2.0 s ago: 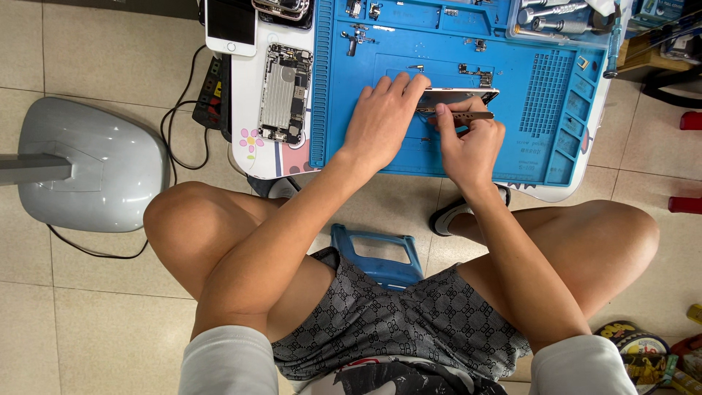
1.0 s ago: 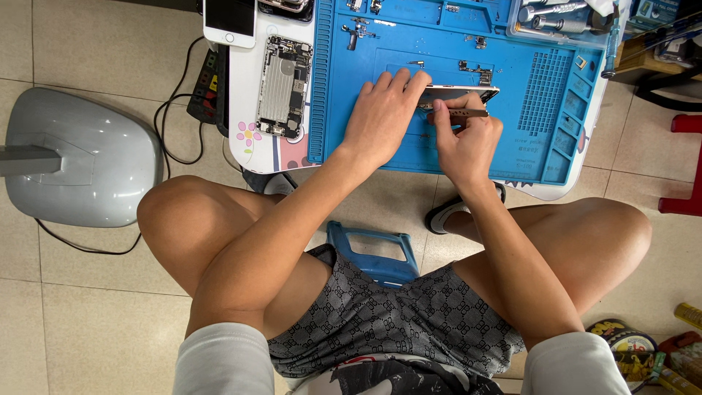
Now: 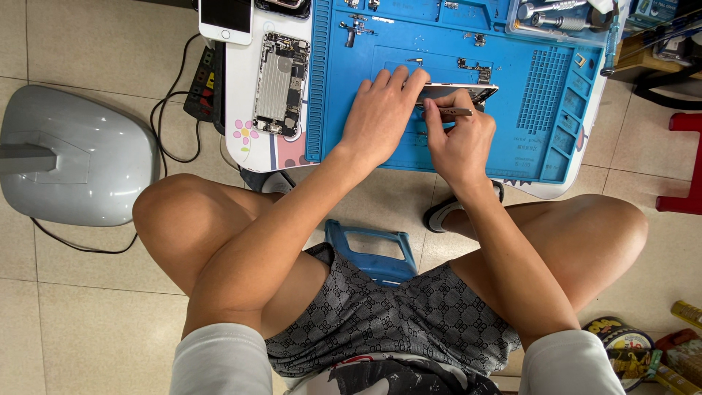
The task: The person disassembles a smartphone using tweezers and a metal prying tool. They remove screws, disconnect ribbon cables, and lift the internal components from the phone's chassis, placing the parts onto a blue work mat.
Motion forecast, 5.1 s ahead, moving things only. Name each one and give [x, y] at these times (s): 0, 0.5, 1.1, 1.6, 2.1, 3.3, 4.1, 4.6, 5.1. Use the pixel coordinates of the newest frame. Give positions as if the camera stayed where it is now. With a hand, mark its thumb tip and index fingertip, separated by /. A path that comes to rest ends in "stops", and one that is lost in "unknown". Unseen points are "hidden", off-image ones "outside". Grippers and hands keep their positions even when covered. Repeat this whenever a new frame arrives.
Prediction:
empty phone rear housing: [445, 94] [445, 94] [428, 95] [431, 97] [444, 100] [459, 158] [452, 147] stops
curved metal tweezers: [445, 110] [454, 111] outside outside outside [537, 104] [544, 93] [515, 119] [513, 120]
left hand: [401, 100]/[418, 84] [398, 100]/[418, 83] [390, 110]/[419, 78] [397, 102]/[418, 89] [395, 100]/[415, 82] [489, 149]/[499, 121] [465, 123]/[465, 87] [462, 123]/[470, 91] [462, 122]/[470, 91]
right hand: [430, 101]/[433, 108] [439, 100]/[439, 110] outside/[435, 5] outside/[394, 9] outside [492, 92]/[507, 92] [550, 96]/[571, 55] [490, 103]/[486, 93] [493, 103]/[485, 95]

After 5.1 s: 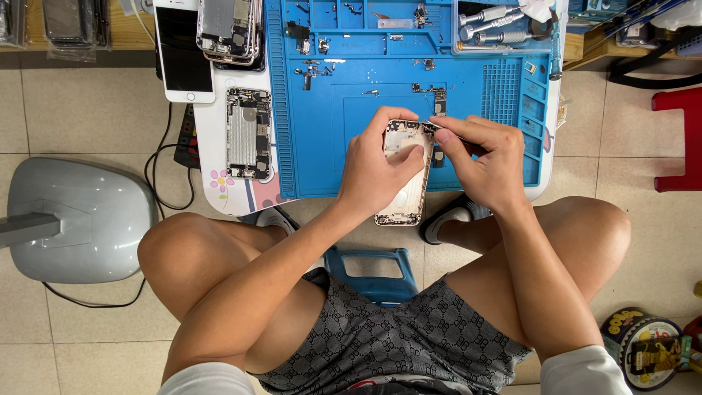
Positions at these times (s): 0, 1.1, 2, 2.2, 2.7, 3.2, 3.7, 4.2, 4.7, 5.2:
empty phone rear housing: [404, 174] [401, 169] [402, 171] [401, 169] [397, 156] [346, 78] [385, 126] [387, 121] [378, 124] [377, 121]
curved metal tweezers: [461, 140] [468, 136] [458, 139] [463, 140] [496, 117] [517, 116] [514, 119] [508, 121] [505, 123] [470, 137]
tiny black phone component: hidden hidden hidden [433, 128] [464, 92] [487, 88] [483, 96] [477, 98] [473, 98] [439, 118]
left hand: [413, 149]/[414, 120] [414, 153]/[414, 119] [415, 153]/[416, 119] [414, 151]/[412, 113] [409, 131]/[389, 104] [356, 66]/[355, 33] [411, 116]/[410, 110] [419, 105]/[415, 107] [412, 100]/[408, 108] [443, 127]/[451, 106]
right hand: [439, 127]/[430, 121] [452, 129]/[448, 125] [442, 127]/[440, 128] [446, 128]/[445, 129] [488, 105]/[481, 113] [513, 105]/[500, 115] [509, 110]/[499, 117] [504, 112]/[496, 119] [499, 112]/[492, 120] [462, 124]/[456, 133]

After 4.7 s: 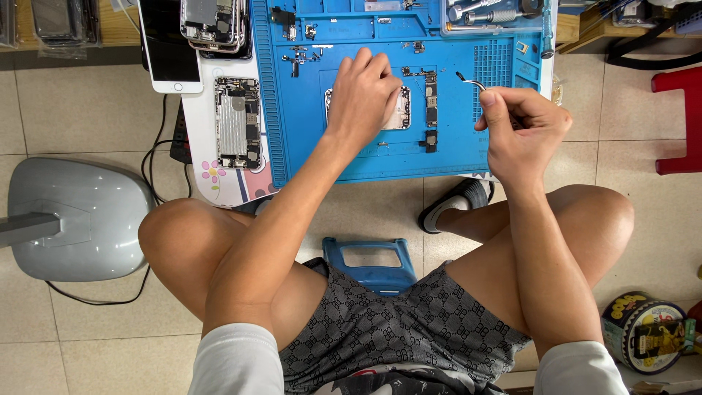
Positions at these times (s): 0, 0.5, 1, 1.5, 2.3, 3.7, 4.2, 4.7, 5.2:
curved metal tweezers: [493, 100] [457, 115] [501, 134] [478, 110] [453, 107] [456, 106] [454, 107] [452, 115] [447, 116]
tiny black phone component: [460, 76] [425, 97] [423, 96] [442, 90] [430, 87] [436, 90] [434, 91] [420, 113] [418, 111]
left hand: [401, 82]/[396, 91] [428, 105]/[435, 83] [424, 97]/[428, 83] [444, 92]/[448, 76] [431, 91]/[439, 77] [430, 88]/[442, 77] [428, 87]/[441, 78] [413, 113]/[419, 117] [412, 116]/[416, 120]
right hand: [486, 88]/[479, 97] [449, 102]/[443, 112] [492, 115]/[481, 120] [467, 96]/[465, 85] [432, 98]/[437, 84] [437, 99]/[441, 94] [435, 101]/[440, 96] [429, 111]/[423, 103] [421, 113]/[417, 108]

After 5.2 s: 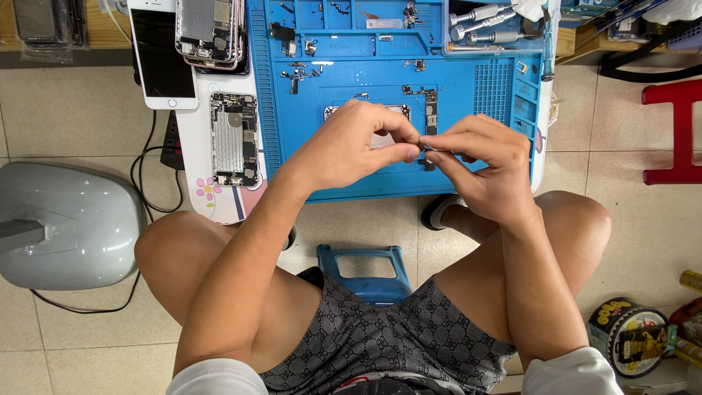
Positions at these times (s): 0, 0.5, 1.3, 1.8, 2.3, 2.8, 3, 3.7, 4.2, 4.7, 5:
curved metal tweezers: [452, 153] [464, 145] [472, 132] [462, 139] [466, 139] [461, 136] [462, 136] [465, 136] [470, 128] [459, 136] [456, 136]
tiny black phone component: [422, 146] [443, 132] [441, 124] [441, 127] [444, 128] [441, 126] [444, 130] [447, 131] [443, 124] [437, 124] [436, 125]
left hand: [417, 152]/[420, 155] [441, 138]/[448, 126] [441, 133]/[444, 121] [441, 135]/[441, 121] [441, 135]/[439, 122] [437, 135]/[438, 121] [441, 138]/[442, 126] [444, 137]/[447, 122] [438, 130]/[440, 121] [433, 123]/[435, 120] [432, 123]/[434, 120]
right hand: [425, 147]/[422, 144] [445, 135]/[445, 128] [463, 137]/[453, 116] [449, 141]/[444, 113] [456, 142]/[444, 116] [449, 138]/[441, 117] [449, 136]/[441, 119] [452, 137]/[449, 129] [458, 131]/[449, 110] [446, 138]/[436, 107] [444, 141]/[437, 112]

